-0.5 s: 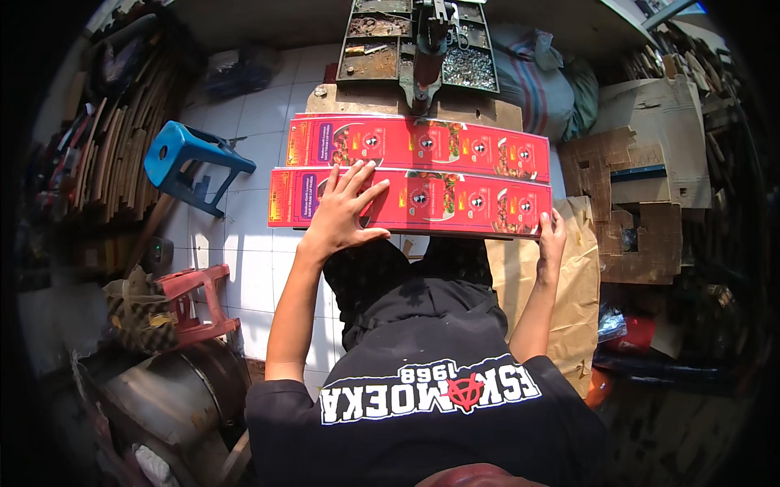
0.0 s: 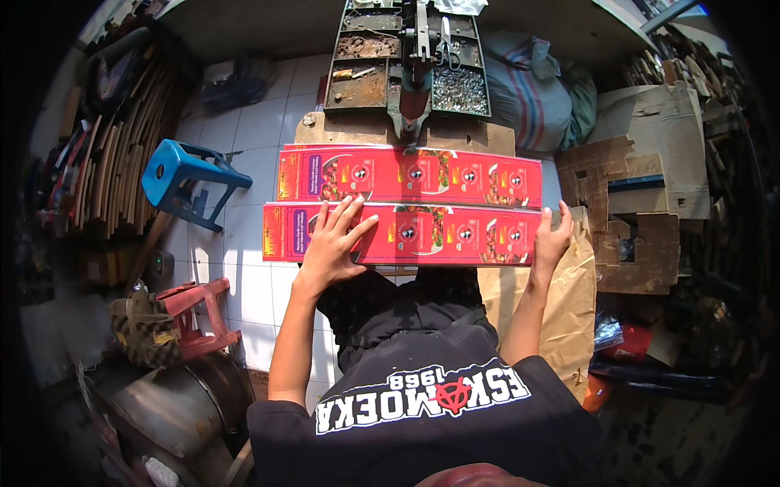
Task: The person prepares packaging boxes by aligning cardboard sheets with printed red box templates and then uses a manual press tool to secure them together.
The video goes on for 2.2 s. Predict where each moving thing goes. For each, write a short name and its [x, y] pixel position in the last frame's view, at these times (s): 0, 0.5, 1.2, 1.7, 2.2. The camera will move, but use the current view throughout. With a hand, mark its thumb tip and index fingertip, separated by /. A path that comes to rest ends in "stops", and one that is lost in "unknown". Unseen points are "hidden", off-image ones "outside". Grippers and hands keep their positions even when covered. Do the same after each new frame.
right hand: [547, 209]/[560, 201] [461, 98]/[457, 77] [471, 90]/[465, 83] [469, 85]/[463, 80] [469, 82]/[464, 78]

